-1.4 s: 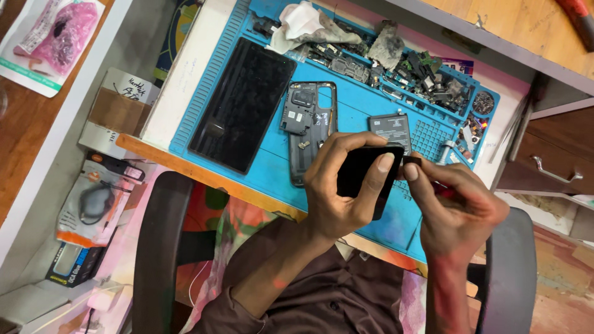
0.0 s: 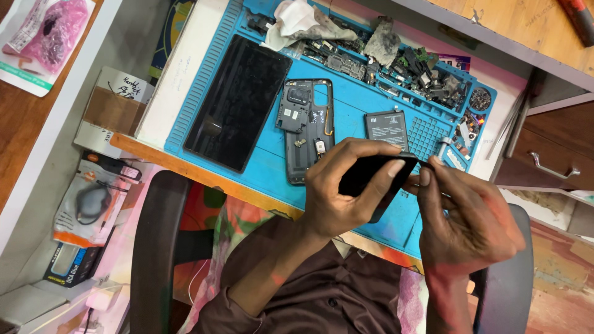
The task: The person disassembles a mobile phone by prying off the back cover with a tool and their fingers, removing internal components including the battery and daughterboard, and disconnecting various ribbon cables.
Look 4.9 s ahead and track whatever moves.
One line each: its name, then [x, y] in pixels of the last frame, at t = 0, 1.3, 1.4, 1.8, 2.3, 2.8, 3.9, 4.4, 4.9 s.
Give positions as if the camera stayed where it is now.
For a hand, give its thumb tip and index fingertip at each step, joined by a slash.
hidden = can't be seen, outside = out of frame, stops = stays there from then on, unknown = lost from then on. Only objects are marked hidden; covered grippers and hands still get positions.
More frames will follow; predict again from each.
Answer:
black smartphone with exposed internals: [379, 184] [403, 176] [405, 176] [406, 181] [403, 176] [404, 216] [411, 244] [431, 248] [433, 248]
small thin black pry tool: [424, 164] [437, 166] [437, 166] [443, 174] [462, 166] [466, 168] [490, 214] [491, 239] [492, 243]
left hand: [398, 164]/[393, 149] [431, 177]/[415, 156] [431, 179]/[413, 158] [431, 187]/[416, 160] [440, 185]/[413, 164] [446, 138]/[413, 152] [439, 197]/[460, 180] [477, 250]/[486, 207] [483, 252]/[500, 202]
right hand: [430, 168]/[445, 158] [454, 185]/[451, 172] [453, 182]/[450, 170] [461, 178]/[462, 159] [467, 171]/[474, 161] [474, 180]/[475, 169] [503, 227]/[499, 205] [522, 222]/[518, 200] [509, 221]/[507, 201]

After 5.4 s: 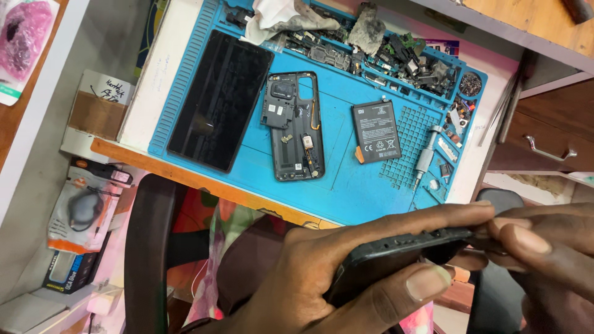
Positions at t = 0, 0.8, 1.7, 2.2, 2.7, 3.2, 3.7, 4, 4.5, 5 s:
black smartphone with exposed internals: [397, 262] [419, 203] [410, 175] [398, 180] [402, 179] [402, 175] [400, 177] [399, 184] [398, 189] [398, 193]
small thin black pry tool: [483, 241] [477, 189] [455, 177] [437, 197] [439, 195] [440, 183] [438, 189] [436, 197] [435, 199] [439, 210]
left hand: [450, 270]/[470, 213] [464, 231]/[488, 162] [450, 195]/[439, 155] [427, 203]/[417, 191] [426, 199]/[409, 184] [426, 198]/[413, 181] [425, 199]/[413, 189] [417, 205]/[421, 201] [427, 207]/[430, 200] [438, 216]/[427, 198]
right hand: [489, 215]/[490, 194] [489, 201]/[487, 183] [477, 187]/[472, 170] [473, 202]/[454, 189] [461, 215]/[456, 188] [478, 236]/[452, 195] [464, 204]/[454, 181] [464, 210]/[451, 189] [460, 227]/[448, 195] [456, 220]/[460, 198]

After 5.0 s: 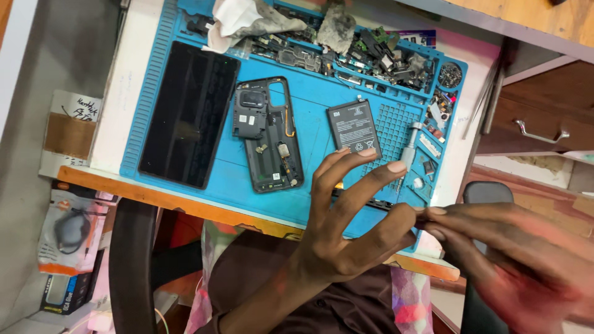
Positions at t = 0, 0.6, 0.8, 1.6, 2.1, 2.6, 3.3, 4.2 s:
black smartphone with exposed internals: [376, 204] [378, 204] [379, 205] [375, 205] [369, 204] [373, 199] [375, 211] [380, 177]
small thin black pry tool: [422, 217] [415, 215] [418, 217] hidden hidden [425, 197] [424, 215] [429, 178]
left hand: [419, 226]/[404, 212] [418, 224]/[403, 210] [416, 221]/[405, 214] [425, 218]/[413, 196] [413, 201]/[405, 183] [407, 206]/[379, 205] [401, 223]/[404, 230] [399, 180]/[414, 151]
right hand: [441, 227]/[443, 204] [441, 286]/[428, 224] [448, 274]/[430, 225] [460, 256]/[429, 212] [463, 239]/[427, 194] [454, 207]/[444, 189] [454, 233]/[440, 212] [445, 185]/[452, 169]

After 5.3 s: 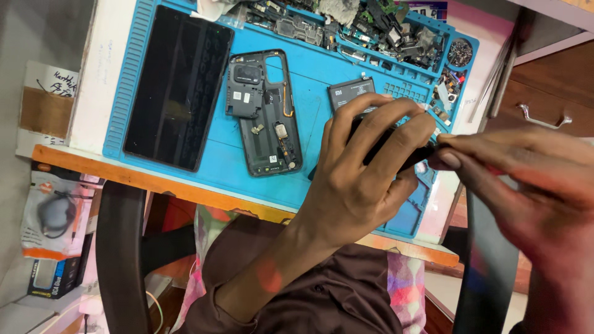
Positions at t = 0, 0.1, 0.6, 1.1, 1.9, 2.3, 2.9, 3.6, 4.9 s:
black smartphone with exposed internals: [385, 148] [388, 149] [386, 152] [378, 160] [366, 178] [368, 191] [373, 185] [385, 179] [374, 179]
small thin black pry tool: [436, 148] [439, 150] [431, 152] [428, 173] [427, 187] [434, 201] [429, 188] [432, 186] hidden
left hand: [412, 164]/[427, 125] [411, 165]/[425, 128] [411, 164]/[428, 127] [420, 165]/[423, 139] [411, 189]/[394, 191] [403, 205]/[394, 205] [420, 202]/[427, 205] [402, 195]/[403, 186] [406, 175]/[394, 159]
right hand: [447, 155]/[450, 133] [448, 162]/[458, 140] [446, 170]/[453, 151] [463, 213]/[441, 169] [471, 230]/[450, 187] [479, 234]/[454, 199] [475, 254]/[446, 188] [455, 193]/[448, 175] [397, 200]/[398, 189]

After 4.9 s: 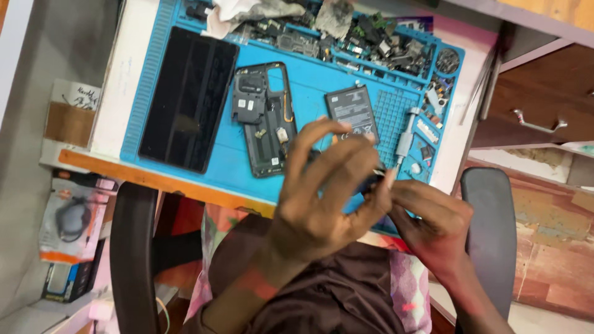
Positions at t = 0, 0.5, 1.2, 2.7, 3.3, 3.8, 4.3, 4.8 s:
black smartphone with exposed internals: [357, 176] [325, 179] [316, 176] [318, 175] [316, 186] [327, 205] [370, 214] [366, 210]
small thin black pry tool: hidden [348, 195] [341, 198] [342, 200] [372, 199] [390, 205] [416, 214] [416, 201]
left hand: [387, 172]/[373, 157] [342, 176]/[338, 154] [326, 169]/[313, 155] [314, 166]/[299, 153] [314, 186]/[300, 172] [366, 245]/[357, 242] [402, 243]/[412, 264] [414, 254]/[425, 273]
right hand: [390, 202]/[389, 191] [363, 206]/[363, 191] [353, 220]/[349, 196] [361, 229]/[344, 197] [381, 208]/[387, 194] [417, 207]/[424, 196] [412, 228]/[425, 188] [403, 224]/[409, 210]

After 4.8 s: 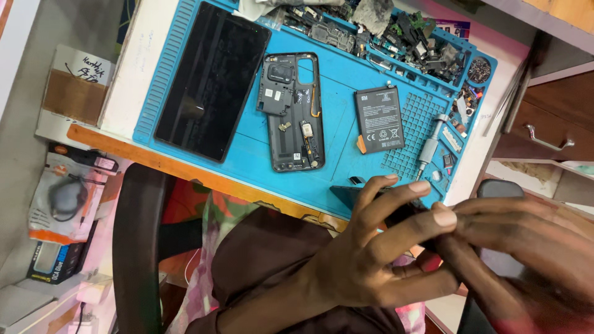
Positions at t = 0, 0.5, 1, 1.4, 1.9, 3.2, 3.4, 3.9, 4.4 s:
black smartphone with exposed internals: [394, 215] [420, 211] [418, 196] [434, 189] [435, 193] [434, 161] [430, 161] [414, 166] [394, 161]
small thin black pry tool: [454, 212] [454, 199] [460, 173] [470, 179] hidden [487, 155] [477, 162] [454, 187] [415, 191]
left hand: [442, 263]/[456, 285] [432, 249]/[413, 169] [431, 168]/[478, 150] [438, 182]/[466, 160] [438, 188]/[462, 182] [459, 181]/[466, 130] [444, 182]/[456, 129] [444, 189]/[427, 138] [415, 165]/[403, 128]
right hand: [438, 234]/[449, 221] [461, 222]/[474, 195] [473, 176]/[480, 159] [483, 172]/[487, 170] [484, 184]/[486, 183] [493, 164]/[500, 145] [489, 178]/[499, 155] [464, 198]/[475, 177] [422, 212]/[432, 196]

